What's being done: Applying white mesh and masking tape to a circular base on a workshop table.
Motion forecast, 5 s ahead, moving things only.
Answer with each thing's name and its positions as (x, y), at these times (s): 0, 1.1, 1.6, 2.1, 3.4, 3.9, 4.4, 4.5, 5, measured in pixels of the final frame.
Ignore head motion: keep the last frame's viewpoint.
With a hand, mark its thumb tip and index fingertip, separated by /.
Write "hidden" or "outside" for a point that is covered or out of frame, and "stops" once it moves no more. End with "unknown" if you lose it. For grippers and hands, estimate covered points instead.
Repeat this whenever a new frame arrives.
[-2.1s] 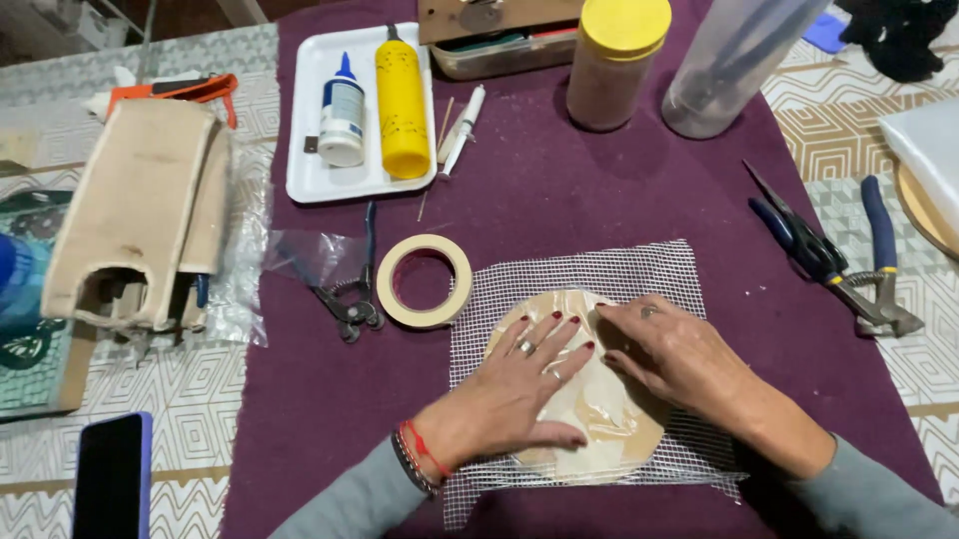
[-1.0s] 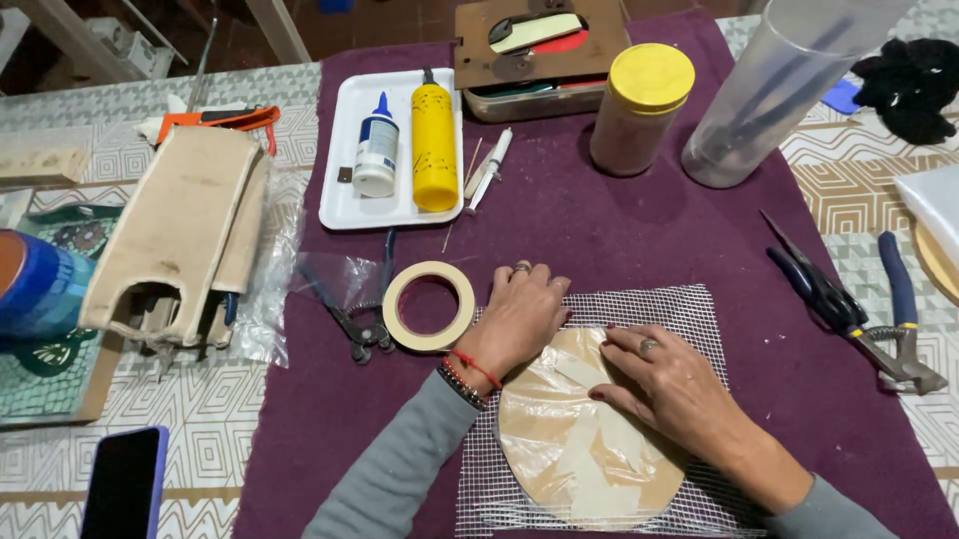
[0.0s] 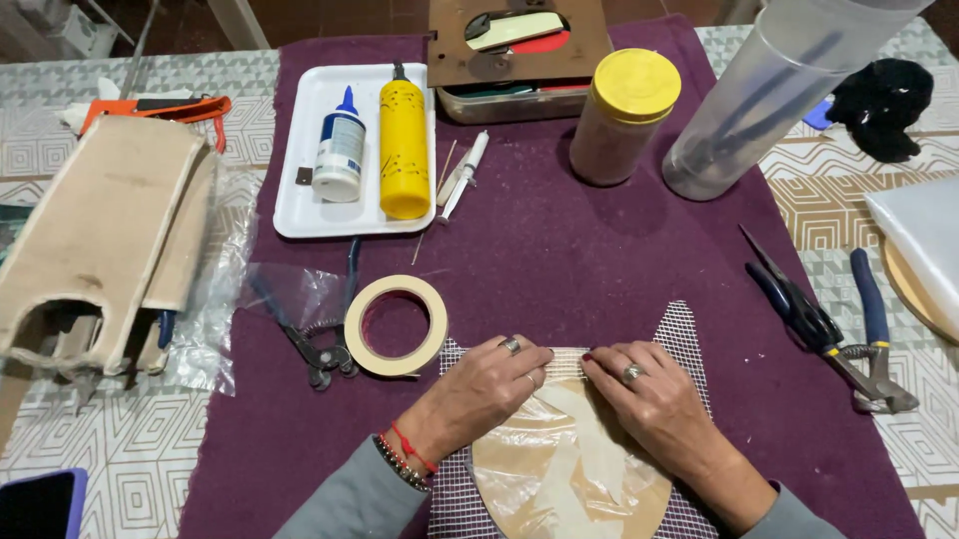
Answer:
roll of masking tape: (396, 325) (396, 325) (396, 325) (396, 325) (471, 311) (454, 309) (433, 316) (423, 316) (399, 302)
left hand: (533, 375)/(536, 373) (572, 464)/(576, 365) (573, 474)/(569, 379) (581, 461)/(578, 390) (516, 351)/(502, 339) (501, 348)/(505, 286) (477, 347)/(487, 308) (471, 337)/(478, 310) (447, 327)/(452, 314)
right hand: (596, 381)/(585, 359) (627, 408)/(612, 383) (648, 417)/(624, 380) (571, 285)/(539, 281) (546, 348)/(515, 285) (527, 323)/(525, 322) (534, 321)/(532, 318) (535, 318)/(533, 315) (523, 339)/(562, 246)

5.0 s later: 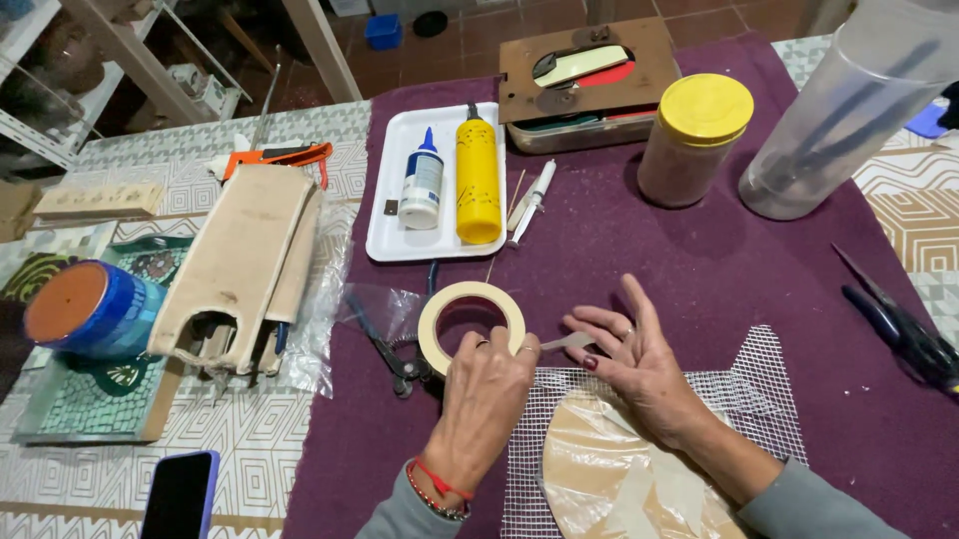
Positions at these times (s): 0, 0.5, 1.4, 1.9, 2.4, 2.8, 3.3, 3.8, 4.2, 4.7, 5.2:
roll of masking tape: (470, 329) (503, 340) (508, 353) (508, 355) (509, 354) (508, 354) (480, 331) (472, 292) stops
strip of masking tape: (566, 343) (579, 365) hidden hidden hidden hidden (569, 379) (602, 336) (620, 329) (665, 339) (635, 387)
left hand: (514, 354)/(520, 342) (550, 368)/(552, 360) (578, 367)/(560, 373) (575, 367)/(560, 373) (575, 367)/(561, 376) (572, 368)/(563, 371) (535, 334)/(531, 328) (488, 334)/(514, 265) (606, 435)/(611, 396) (604, 430)/(628, 391) (602, 440)/(615, 401)
right hand: (591, 368)/(630, 275) (581, 376)/(568, 348) (584, 375)/(567, 359) (583, 379)/(570, 365) (579, 384)/(565, 371) (578, 388)/(568, 376) (578, 388)/(562, 375) (613, 343)/(599, 318) (631, 336)/(613, 310) (672, 357)/(657, 321) (648, 387)/(664, 358)

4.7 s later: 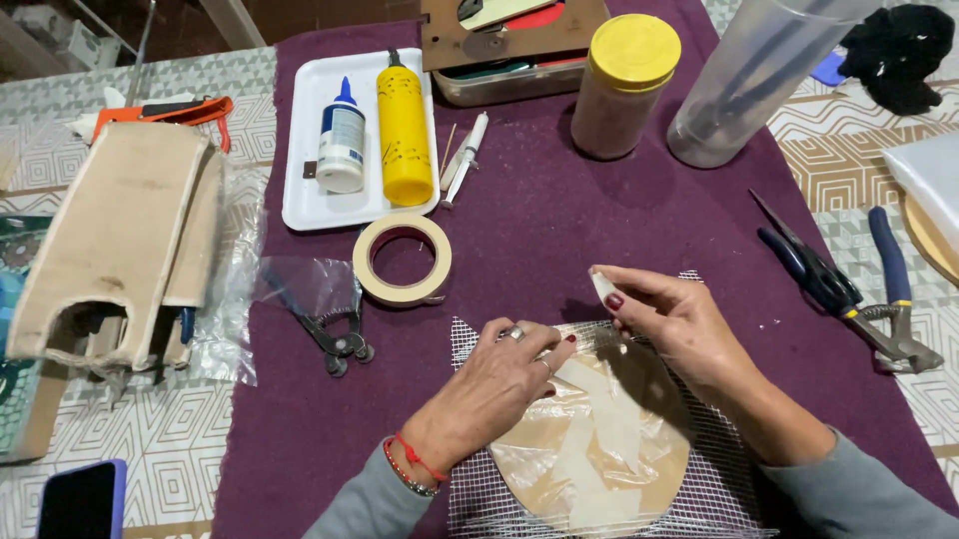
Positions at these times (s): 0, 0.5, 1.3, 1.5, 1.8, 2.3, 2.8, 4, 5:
strip of masking tape: (604, 289) (573, 340) (556, 348) (559, 346) (555, 349) (565, 349) stops
left hand: (550, 384)/(571, 344) (548, 394)/(559, 355) (541, 393)/(561, 317) (549, 393)/(552, 363) (546, 394)/(546, 384) (545, 392)/(543, 384) (545, 390)/(539, 384) (543, 394)/(535, 384) (538, 395)/(544, 382)
right hand: (611, 307)/(595, 273) (589, 339)/(604, 309) (578, 354)/(604, 320) (575, 358)/(602, 322) (576, 363)/(597, 331) (570, 372)/(608, 338) (597, 373)/(623, 333) (563, 371)/(617, 331) (618, 360)/(623, 329)

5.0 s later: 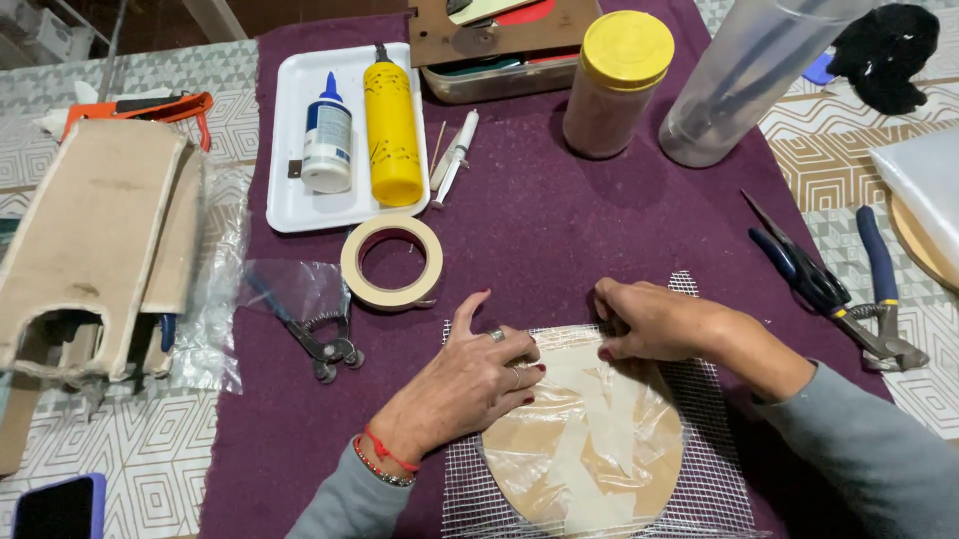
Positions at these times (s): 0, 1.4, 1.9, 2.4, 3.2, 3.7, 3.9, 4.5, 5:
left hand: (529, 394)/(535, 380) (511, 378)/(521, 350) (479, 350)/(515, 326) (612, 434)/(618, 358) (615, 440)/(616, 368) (618, 440)/(614, 370) (617, 440)/(609, 370) (614, 436)/(630, 350) (611, 435)/(633, 378)
right hand: (607, 357)/(612, 326) (604, 391)/(581, 374) (644, 375)/(620, 361) (651, 317)/(696, 290) (641, 336)/(640, 317) (640, 366)/(654, 303) (638, 386)/(640, 344) (654, 410)/(635, 371) (734, 381)/(725, 353)

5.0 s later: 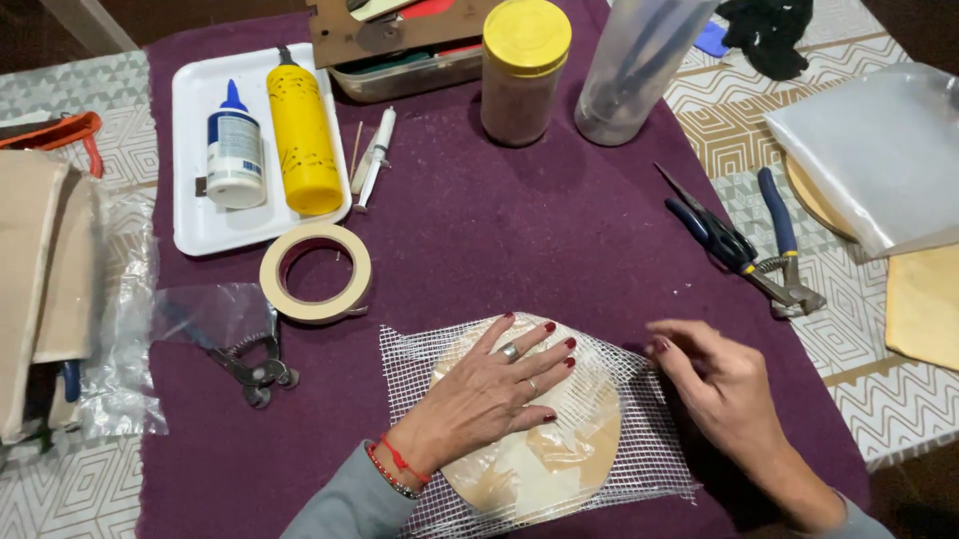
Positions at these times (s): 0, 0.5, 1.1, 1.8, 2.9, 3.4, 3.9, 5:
left hand: (554, 420)/(571, 362) (554, 418)/(574, 378) (552, 422)/(576, 393) (551, 425)/(578, 399) (553, 424)/(571, 399) (553, 431)/(564, 412) (555, 435)/(571, 396) (549, 439)/(574, 394)
right hand: (662, 352)/(652, 326) (610, 373)/(622, 365) (605, 360)/(612, 356) (624, 373)/(619, 364) (585, 418)/(583, 374) (554, 418)/(567, 413) (667, 428)/(635, 387) (593, 379)/(589, 325)

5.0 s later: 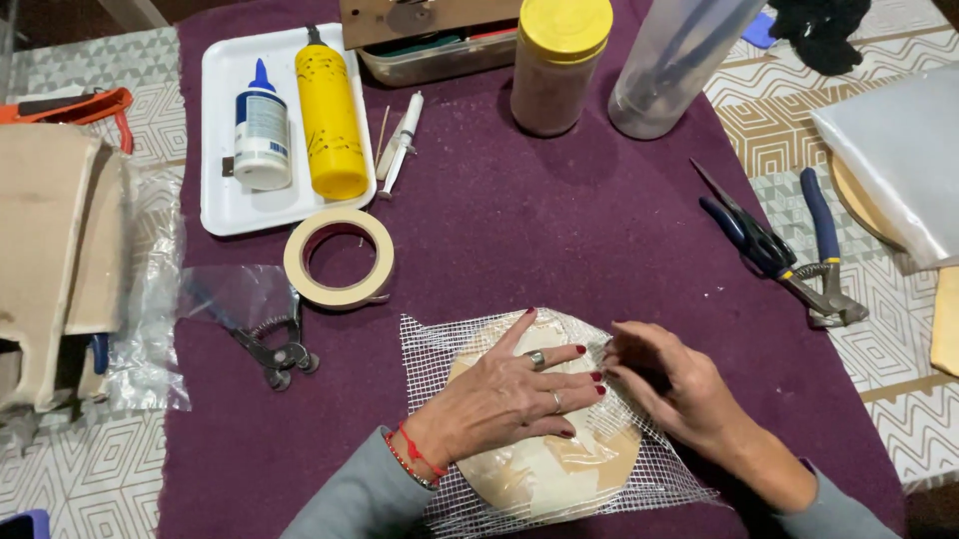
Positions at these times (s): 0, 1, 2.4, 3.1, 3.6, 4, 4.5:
roll of masking tape: (339, 258) (339, 258) (499, 364) (419, 371) (418, 377) (417, 372) (309, 317)
strip of masking tape: hidden hidden hidden (519, 386) (522, 376) (523, 374) (547, 381)
left hand: (568, 439)/(596, 393) (569, 453)/(592, 400) (539, 420)/(527, 394) (482, 398)/(472, 379) (478, 376)/(476, 356) (481, 364)/(473, 349) (375, 308)/(369, 289)
right hand: (616, 379)/(616, 324) (676, 364)/(552, 316) (555, 397)/(562, 385) (559, 386)/(571, 394) (560, 387)/(568, 397) (559, 398)/(591, 403) (562, 396)/(565, 405)

